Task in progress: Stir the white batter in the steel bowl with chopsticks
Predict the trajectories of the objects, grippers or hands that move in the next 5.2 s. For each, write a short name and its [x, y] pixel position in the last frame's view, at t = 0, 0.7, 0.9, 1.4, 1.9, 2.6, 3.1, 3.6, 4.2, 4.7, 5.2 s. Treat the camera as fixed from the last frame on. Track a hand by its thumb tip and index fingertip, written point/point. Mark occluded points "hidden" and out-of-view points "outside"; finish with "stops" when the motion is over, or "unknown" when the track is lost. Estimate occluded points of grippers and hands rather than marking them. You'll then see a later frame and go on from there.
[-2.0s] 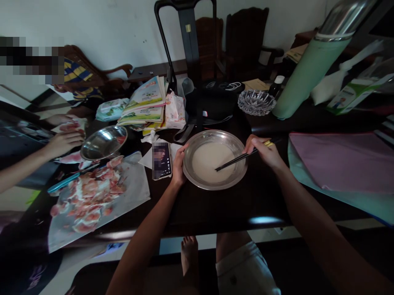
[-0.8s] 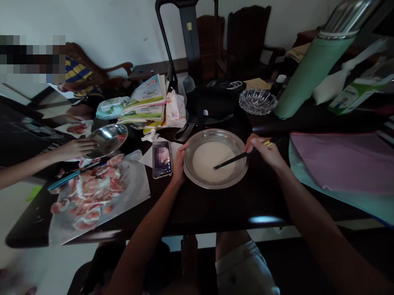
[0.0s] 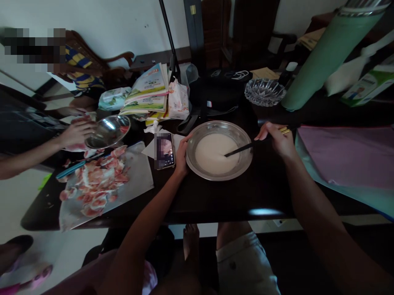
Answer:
black chopsticks with gold bands: [256, 143] [244, 145] [253, 141] [251, 148] [245, 147] [254, 144] [250, 147] [243, 147] [254, 143] [250, 147] [243, 149]
right hand: [263, 125]/[258, 141] [249, 137]/[244, 146] [259, 128]/[252, 141] [256, 132]/[250, 146] [251, 136]/[246, 147] [261, 127]/[255, 143] [255, 132]/[250, 146] [248, 138]/[244, 147] [260, 127]/[255, 142] [256, 131]/[251, 145] [249, 137]/[244, 148]

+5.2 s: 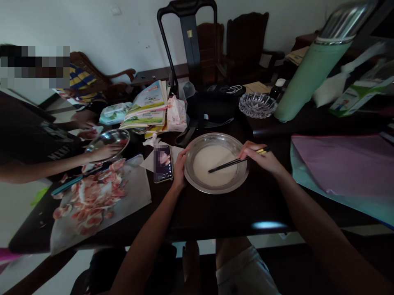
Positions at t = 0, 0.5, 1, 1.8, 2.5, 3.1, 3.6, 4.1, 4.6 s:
black chopsticks with gold bands: [240, 161] [240, 158] [245, 154] [242, 155] [245, 160] [241, 155] [247, 155] [248, 159] [243, 161]
right hand: [245, 150]/[242, 160] [243, 150]/[240, 158] [247, 145]/[244, 154] [244, 148]/[240, 156] [249, 146]/[246, 158] [243, 149]/[241, 156] [250, 144]/[247, 155] [253, 144]/[249, 157] [247, 148]/[245, 159]

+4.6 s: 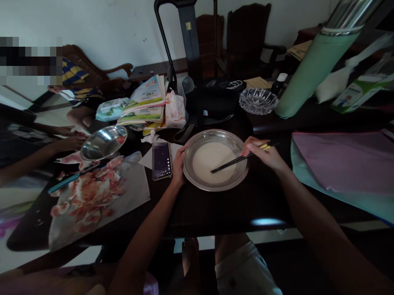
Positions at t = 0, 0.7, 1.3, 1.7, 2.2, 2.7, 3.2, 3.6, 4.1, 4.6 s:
black chopsticks with gold bands: [243, 158] [251, 153] [239, 155] [238, 155] [243, 150] [248, 150] [248, 156] [248, 156] [242, 157] [239, 154]
right hand: [247, 145]/[244, 156] [256, 136]/[251, 151] [243, 147]/[240, 155] [241, 148]/[239, 156] [245, 144]/[242, 152] [251, 139]/[247, 151] [252, 140]/[249, 154] [253, 139]/[250, 154] [247, 144]/[244, 156] [242, 148]/[239, 155]

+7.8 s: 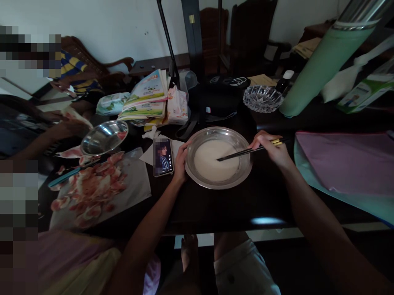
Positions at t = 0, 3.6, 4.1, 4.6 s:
right hand: [255, 138]/[251, 150] [246, 144]/[243, 153] [252, 138]/[248, 148] [254, 138]/[250, 150]

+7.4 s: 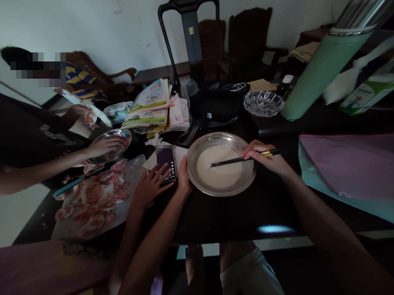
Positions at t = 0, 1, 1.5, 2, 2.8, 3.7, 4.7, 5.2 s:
black chopsticks with gold bands: [245, 159] [252, 160] [245, 161] [251, 156] [256, 155] [251, 161] [254, 154] [253, 160]
left hand: [168, 169]/[169, 165] [166, 178]/[171, 175] [181, 164]/[187, 160] unknown
right hand: [251, 151]/[248, 159] [256, 145]/[253, 159] [251, 151]/[248, 160] [255, 147]/[251, 158] [259, 143]/[255, 155] stops

